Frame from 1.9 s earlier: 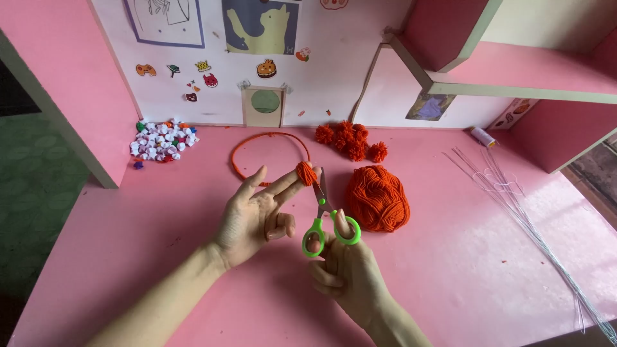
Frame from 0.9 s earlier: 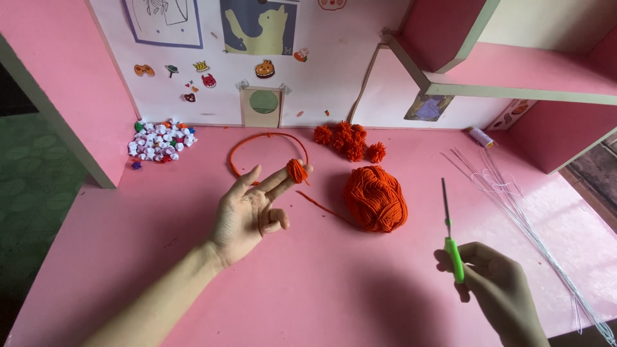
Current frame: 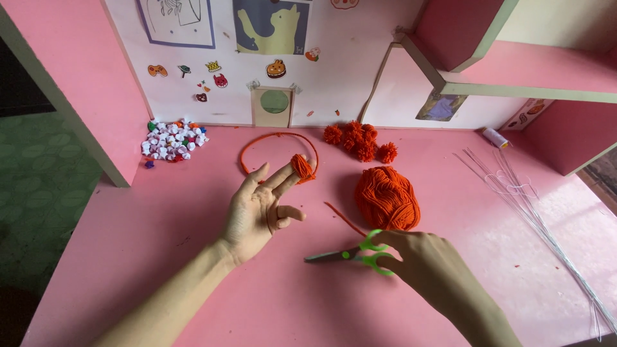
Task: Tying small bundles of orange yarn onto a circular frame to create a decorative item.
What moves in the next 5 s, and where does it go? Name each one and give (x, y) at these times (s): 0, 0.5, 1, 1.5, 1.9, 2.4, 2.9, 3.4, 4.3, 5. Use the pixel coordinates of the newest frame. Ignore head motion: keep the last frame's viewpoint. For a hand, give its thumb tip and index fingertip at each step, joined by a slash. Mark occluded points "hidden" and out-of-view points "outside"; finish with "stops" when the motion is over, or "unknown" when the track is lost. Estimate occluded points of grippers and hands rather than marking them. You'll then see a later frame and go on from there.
green-handled scissors: (354, 254) (372, 275) (356, 277) (356, 277) (355, 270) (383, 294) (404, 294) (378, 274) (385, 221) (384, 223)
left hand: (267, 166)/(302, 160) (287, 187)/(301, 157) (314, 213)/(300, 159) (331, 232)/(308, 159) (327, 227)/(304, 158) (324, 221)/(301, 158) (322, 217)/(300, 156) (320, 216)/(298, 157) (316, 213)/(304, 154) (310, 211)/(302, 154)
right hand: (372, 262)/(367, 248) (394, 264)/(392, 260) (360, 246)/(364, 246) (339, 242)/(337, 240) (369, 255)/(362, 246) (408, 301)/(399, 285) (412, 332)/(404, 327) (397, 274)/(392, 324) (399, 223)/(390, 260) (397, 224)/(390, 260)

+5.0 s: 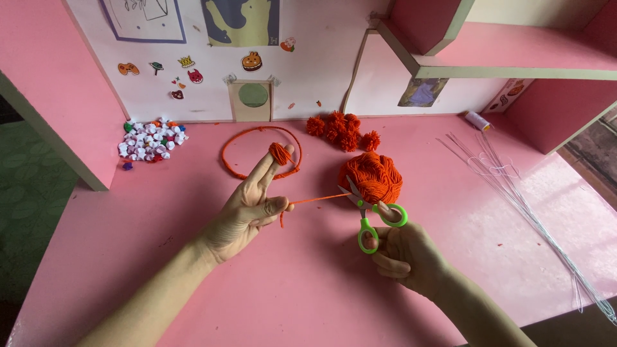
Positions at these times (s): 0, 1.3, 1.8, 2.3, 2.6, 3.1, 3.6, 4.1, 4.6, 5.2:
green-handled scissors: (364, 209) (427, 252) (449, 260) stops
small wound bundle of orange yarn: (280, 154) (282, 154) (291, 159) (298, 166) (298, 167) (301, 171) (297, 169) (294, 165) stops
short strand of orange yarn: hidden (296, 220) (299, 229) (299, 241) (320, 226) (329, 188) (314, 184) (310, 169) (313, 166) (302, 153)
left hand: (287, 202)/(280, 145) (289, 204)/(278, 148) (294, 214)/(294, 151) (303, 226)/(303, 159) (302, 226)/(300, 158) (274, 190)/(295, 166) (267, 179)/(296, 163) (259, 170)/(291, 161) stops
right hand: (379, 210)/(374, 246) (442, 274)/(453, 273) (355, 253)/(347, 229) (313, 237)/(305, 231) (329, 225)/(326, 224) (324, 177)/(324, 173) (307, 166)/(307, 162) (316, 174)/(317, 171) (320, 172)/(321, 171) (308, 163)/(309, 158)

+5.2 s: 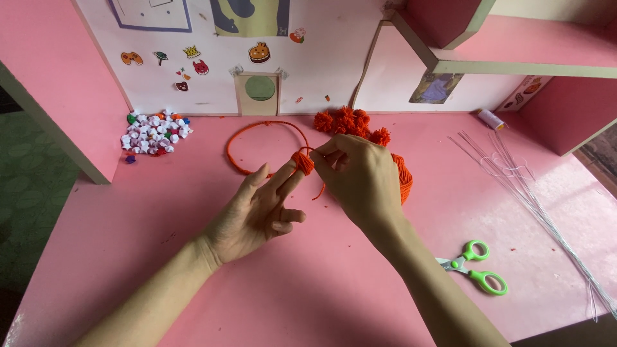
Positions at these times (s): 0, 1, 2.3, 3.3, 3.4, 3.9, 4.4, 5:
small wound bundle of orange yarn: (303, 163) (299, 160) (298, 162) (323, 188) (322, 187) (316, 181) (318, 185) (317, 187)
short strand of orange yarn: (312, 150) (314, 160) (308, 176) (306, 204) (303, 205) (294, 204) stops
left hand: (268, 165)/(300, 158) (263, 163)/(295, 155) (266, 164)/(296, 155) (262, 169)/(319, 182) (262, 166)/(319, 180) (280, 169)/(318, 175) (273, 165)/(321, 180) (270, 169)/(318, 184)
right hand: (319, 162)/(320, 156) (318, 169)/(318, 160) (318, 182)/(318, 185) (300, 210)/(278, 182) (283, 214)/(285, 217) (324, 192)/(314, 177) (306, 200)/(303, 206) (313, 187)/(309, 199)

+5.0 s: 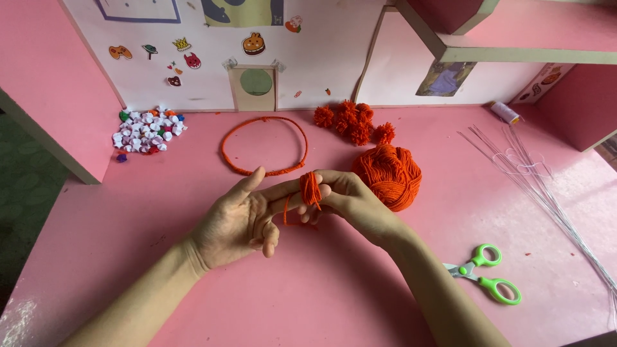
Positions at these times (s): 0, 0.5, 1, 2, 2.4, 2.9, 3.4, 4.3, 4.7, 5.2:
small wound bundle of orange yarn: (310, 188) (303, 176) (306, 176) (305, 177) (301, 173) (302, 178) (289, 165) (298, 172) stops
short strand of orange yarn: (286, 208) (315, 171) (318, 169) (286, 210) (291, 180) (293, 185) (287, 185) (299, 195) (295, 196) (291, 194)
left hand: (259, 169)/(312, 184) (266, 166)/(305, 169) (279, 171)/(306, 167) (273, 169)/(313, 181) (282, 176)/(306, 171) (288, 191)/(309, 177) (284, 190)/(290, 154) (292, 191)/(304, 166) (293, 195)/(303, 165) (290, 191)/(301, 164)
right hand: (306, 189)/(302, 202) (332, 164)/(328, 176) (323, 172)/(320, 178) (298, 194)/(294, 197) (307, 180)/(306, 176) (311, 172)/(312, 170) (301, 189)/(294, 184) (310, 182)/(312, 190) (309, 183)/(309, 183) (310, 179)/(309, 178)

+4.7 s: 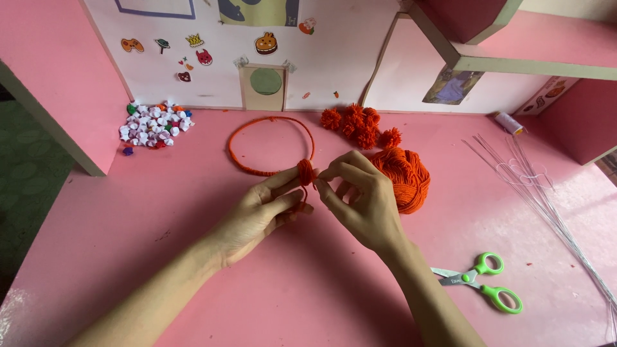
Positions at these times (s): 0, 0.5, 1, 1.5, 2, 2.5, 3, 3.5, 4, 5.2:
short strand of orange yarn: (305, 196) (301, 193) (303, 195) (305, 196) hidden hidden hidden (300, 187) (302, 186) (300, 178)
left hand: (302, 195)/(312, 165) (299, 191)/(310, 164) (302, 196)/(313, 171) (302, 201)/(315, 176) (305, 206)/(319, 184) (306, 206)/(320, 183) (307, 187)/(323, 178) (299, 183)/(314, 169) (298, 183)/(311, 168) (295, 182)/(305, 169)
right hand: (320, 183)/(319, 183) (321, 179)/(320, 178) (326, 171)/(319, 183) (322, 193)/(307, 184) (309, 200)/(299, 195) (306, 204)/(298, 196) (303, 190)/(305, 189) (301, 188)/(302, 189) (307, 183)/(306, 183) (303, 185)/(303, 183)

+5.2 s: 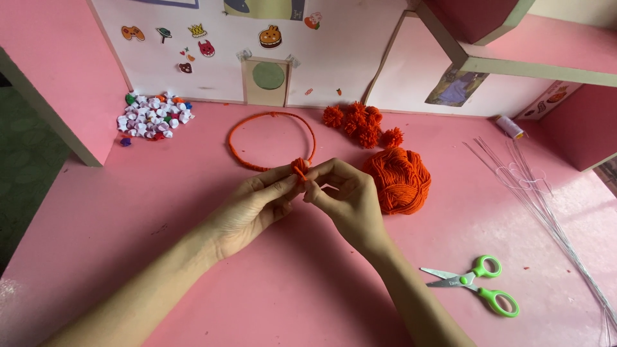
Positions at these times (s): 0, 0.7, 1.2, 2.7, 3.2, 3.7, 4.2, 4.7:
small wound bundle of orange yarn: (300, 169) (297, 168) (298, 168) (307, 184) (314, 185) (313, 183) stops
left hand: (296, 179)/(306, 166) (295, 180)/(304, 165) (296, 184)/(305, 167) (299, 174)/(312, 182) (305, 178)/(319, 182) (300, 188)/(314, 181) (304, 191)/(318, 177) (300, 200)/(313, 173)
right hand: (304, 183)/(304, 181) (298, 186)/(300, 182) (306, 180)/(303, 173) (309, 177)/(307, 162) (303, 187)/(299, 166) (303, 188)/(299, 169) (301, 186)/(300, 167) (310, 178)/(311, 171)

